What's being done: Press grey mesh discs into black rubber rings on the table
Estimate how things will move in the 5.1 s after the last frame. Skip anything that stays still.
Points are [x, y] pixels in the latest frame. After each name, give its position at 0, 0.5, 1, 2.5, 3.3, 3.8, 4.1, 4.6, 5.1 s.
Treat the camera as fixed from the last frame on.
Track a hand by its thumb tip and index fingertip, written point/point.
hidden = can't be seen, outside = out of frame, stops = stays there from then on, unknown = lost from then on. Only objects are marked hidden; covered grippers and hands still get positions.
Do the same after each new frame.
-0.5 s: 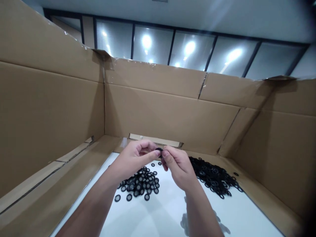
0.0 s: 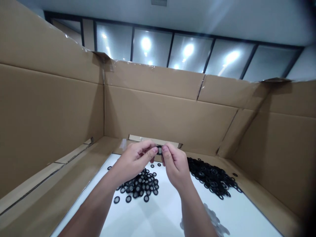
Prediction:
left hand: [158, 149]/[159, 154] [158, 146]/[155, 154] [161, 154]/[153, 164] [161, 150]/[162, 148] [156, 148]/[158, 144] [158, 152]/[163, 146] [159, 147]/[162, 142] [154, 151]/[162, 151] [156, 148]/[164, 144]

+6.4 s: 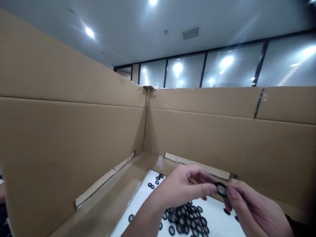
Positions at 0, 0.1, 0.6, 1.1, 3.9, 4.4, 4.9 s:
black rubber ring: [222, 190] [216, 186] [208, 188] [209, 186] hidden [210, 182] [209, 179]
left hand: [221, 192]/[217, 185] [217, 187]/[211, 186] [210, 189]/[206, 187] [212, 189]/[207, 189] unknown
right hand: [227, 189]/[228, 206] [220, 186]/[222, 203] [214, 195]/[204, 180] [210, 191]/[207, 183] unknown

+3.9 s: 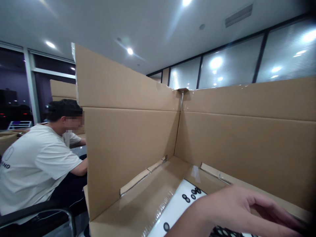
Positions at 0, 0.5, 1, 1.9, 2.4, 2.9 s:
black rubber ring: hidden [312, 233] [306, 226] [305, 234] outside outside

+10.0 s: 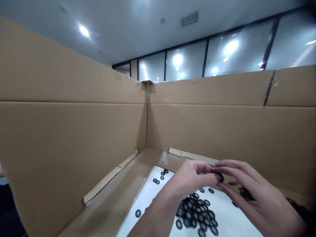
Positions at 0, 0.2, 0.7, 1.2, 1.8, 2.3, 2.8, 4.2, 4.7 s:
left hand: [229, 181]/[222, 180] [229, 181]/[220, 181] [226, 179]/[221, 177] [222, 177]/[220, 171] [224, 177]/[217, 165] [226, 178]/[218, 167] [223, 176]/[215, 166] [223, 175]/[216, 175] [222, 177]/[215, 181]
right hand: [219, 182]/[216, 171] [217, 182]/[216, 169] [218, 180]/[212, 168] [220, 179]/[215, 172] [216, 180]/[214, 169] [215, 177]/[217, 172] [216, 177]/[211, 170] [223, 175]/[214, 167] [217, 179]/[213, 171]

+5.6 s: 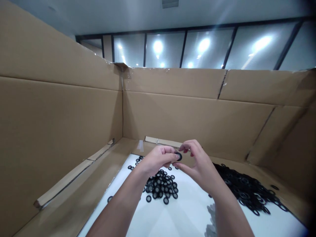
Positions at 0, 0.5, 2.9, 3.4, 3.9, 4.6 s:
black rubber ring: [178, 156] [173, 154] [202, 191] [201, 190] [189, 168] [177, 147]
left hand: [182, 156]/[174, 161] [176, 155]/[171, 156] [204, 191]/[202, 203] [203, 191]/[200, 203] [192, 168]/[188, 170] [178, 150]/[184, 147]
right hand: [178, 160]/[179, 151] [204, 146]/[209, 137] outside unknown

